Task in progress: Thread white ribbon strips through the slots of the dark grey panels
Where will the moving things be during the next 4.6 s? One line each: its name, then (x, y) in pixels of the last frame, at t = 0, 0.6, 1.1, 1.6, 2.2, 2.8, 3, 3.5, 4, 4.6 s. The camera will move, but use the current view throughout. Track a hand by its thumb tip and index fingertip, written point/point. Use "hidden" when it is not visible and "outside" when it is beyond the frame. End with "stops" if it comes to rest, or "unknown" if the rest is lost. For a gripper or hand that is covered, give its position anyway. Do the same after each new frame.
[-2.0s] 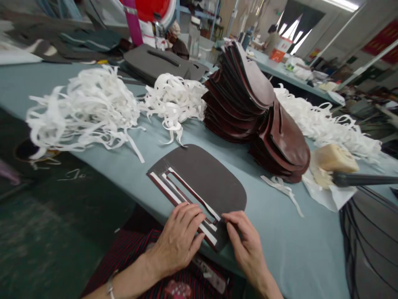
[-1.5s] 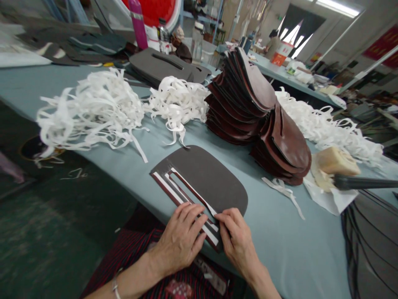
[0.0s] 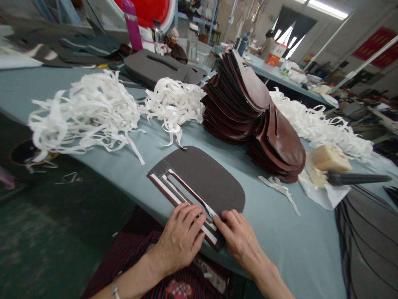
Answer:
dark grey and maroon slotted panel with white strips: (199, 193) (203, 194) (214, 219) (210, 224) (236, 203) (234, 200) (233, 205) (235, 209) (203, 246) (198, 232)
left hand: (203, 233)/(208, 218) (201, 234)/(208, 220) (165, 201)/(169, 192) (174, 204)/(182, 200) (197, 187)/(208, 181) (199, 183)/(208, 180) (196, 184)/(208, 183) (204, 215)/(214, 208) (173, 216)/(177, 199) (171, 192)/(188, 188)
right hand: (223, 227)/(212, 218) (232, 220)/(227, 209) (204, 247)/(200, 234) (226, 200)/(223, 194) (215, 186)/(210, 182) (214, 199)/(205, 195) (219, 213)/(211, 214) (235, 224)/(228, 220) (207, 219)/(200, 213) (196, 204)/(188, 195)

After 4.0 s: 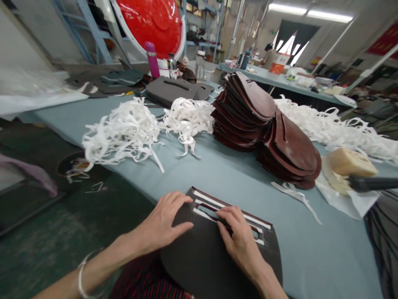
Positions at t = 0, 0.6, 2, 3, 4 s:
dark grey and maroon slotted panel with white strips: (219, 249) (212, 237) (213, 236) (210, 241) (212, 241)
left hand: (191, 218)/(194, 202) (189, 196)/(204, 192) (197, 204)/(206, 201) (194, 213)/(208, 206) (193, 212)/(208, 205)
right hand: (222, 221)/(215, 215) (211, 207)/(204, 200) (218, 219)/(210, 205) (253, 261)/(245, 244) (277, 246)/(273, 236)

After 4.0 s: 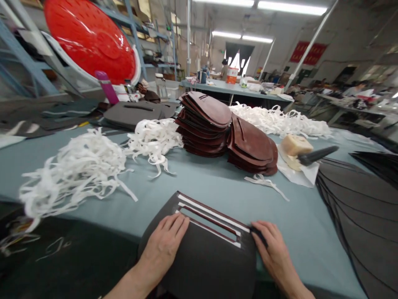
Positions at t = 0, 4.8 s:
left hand: (175, 231)/(189, 219) outside/(331, 270)

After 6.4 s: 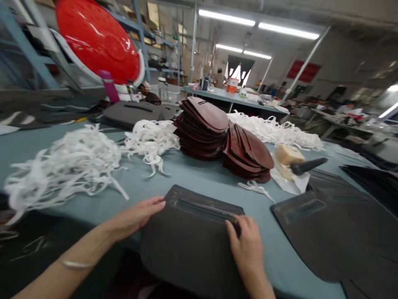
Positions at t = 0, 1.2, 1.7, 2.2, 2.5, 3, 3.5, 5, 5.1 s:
dark grey slotted panel: (193, 243) (176, 245) (182, 230) (190, 243) stops
white ribbon strip: hidden hidden hidden hidden (152, 166) (169, 170) (186, 199) (200, 207) (200, 206)
right hand: (224, 224)/(228, 220) (244, 275)/(232, 253) unknown

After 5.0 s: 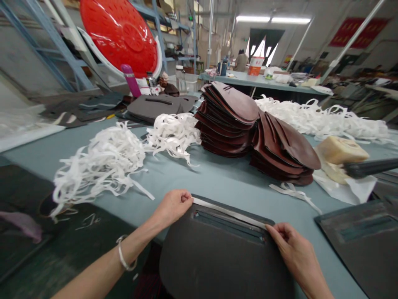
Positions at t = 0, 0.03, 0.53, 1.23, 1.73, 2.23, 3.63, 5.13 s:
dark grey slotted panel: (223, 257) (223, 257) (223, 257) (223, 257) (223, 257) (223, 257) (213, 262) (207, 259)
white ribbon strip: (229, 213) (229, 213) (231, 211) (229, 210) (230, 209) (221, 207) (216, 210) (224, 215)
left hand: (192, 199)/(191, 204) (192, 199)/(191, 204) (194, 199)/(190, 203) (196, 197)/(189, 203) (195, 199)/(192, 198) (200, 211)/(204, 199) (190, 206)/(198, 194) (174, 216)/(175, 219)
right hand: (270, 226)/(273, 236) (269, 226)/(273, 236) (271, 221)/(274, 233) (273, 224)/(273, 230) (274, 227)/(272, 226) (233, 220)/(228, 216) (261, 235)/(247, 225) (218, 231)/(216, 237)

